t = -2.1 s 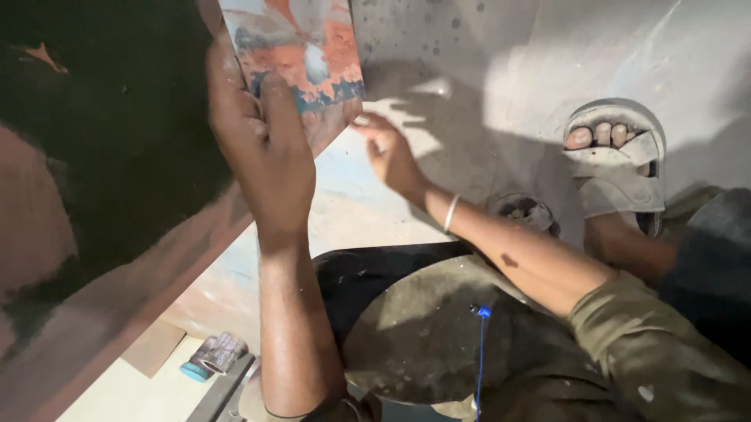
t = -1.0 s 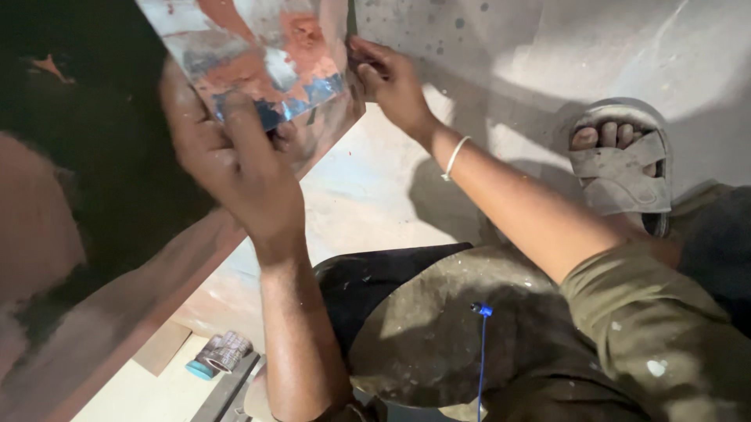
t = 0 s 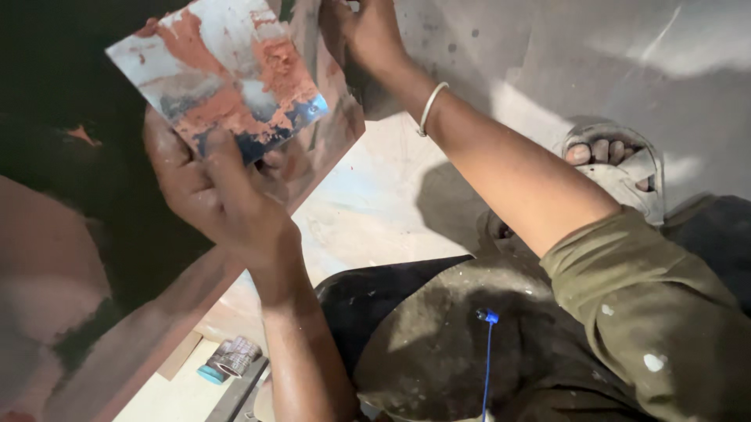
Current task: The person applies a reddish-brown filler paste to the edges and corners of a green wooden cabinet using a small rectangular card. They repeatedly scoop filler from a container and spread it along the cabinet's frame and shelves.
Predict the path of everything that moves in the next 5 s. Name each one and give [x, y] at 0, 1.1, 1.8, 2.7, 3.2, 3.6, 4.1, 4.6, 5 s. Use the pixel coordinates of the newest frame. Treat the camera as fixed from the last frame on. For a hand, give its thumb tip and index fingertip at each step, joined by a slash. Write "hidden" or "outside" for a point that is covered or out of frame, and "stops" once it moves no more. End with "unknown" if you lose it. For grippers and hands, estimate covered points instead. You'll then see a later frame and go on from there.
putty-smeared metal scraper card: [218, 73] outside outside outside outside outside outside outside outside
left hand: [215, 134]/[185, 89] outside outside outside outside outside outside outside outside

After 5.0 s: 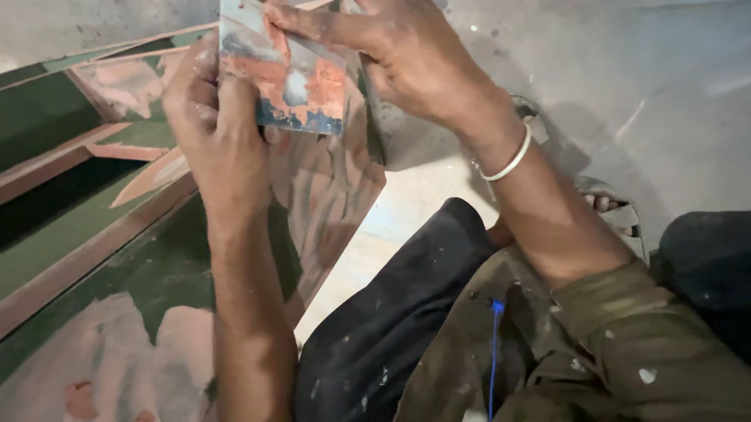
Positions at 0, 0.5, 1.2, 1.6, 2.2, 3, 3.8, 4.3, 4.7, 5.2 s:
putty-smeared metal scraper card: [283, 66] [291, 111] [320, 124] [317, 134] [314, 138] [308, 135] [289, 122] outside hidden hidden
left hand: [237, 69]/[254, 55] [228, 105]/[244, 97] [290, 141]/[293, 99] [291, 156]/[295, 116] [285, 159]/[288, 119] [277, 154]/[276, 118] [253, 134]/[259, 118] outside unknown
right hand: [382, 34]/[301, 16] [370, 52]/[298, 48] [390, 189]/[380, 168] [385, 196]/[383, 169] [404, 136]/[401, 113] [392, 179]/[382, 169] [405, 133]/[396, 117] [267, 19]/outside unknown

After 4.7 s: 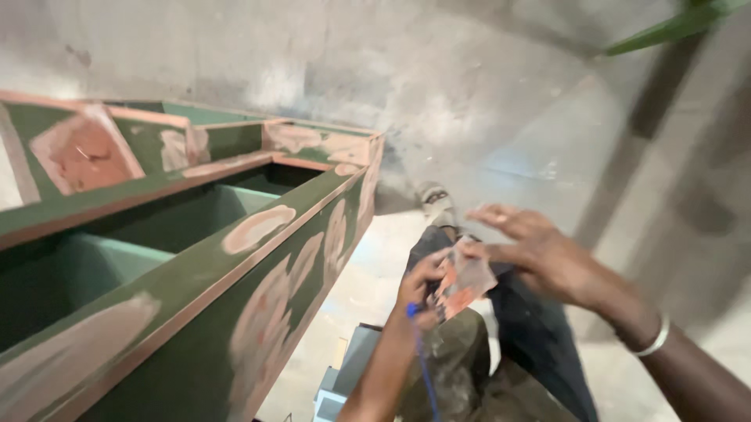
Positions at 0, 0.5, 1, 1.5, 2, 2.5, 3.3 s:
putty-smeared metal scraper card: [464, 278] outside hidden hidden hidden hidden outside
left hand: [440, 270]/[466, 245] [680, 379]/outside unknown
right hand: [523, 260]/[462, 241] outside unknown

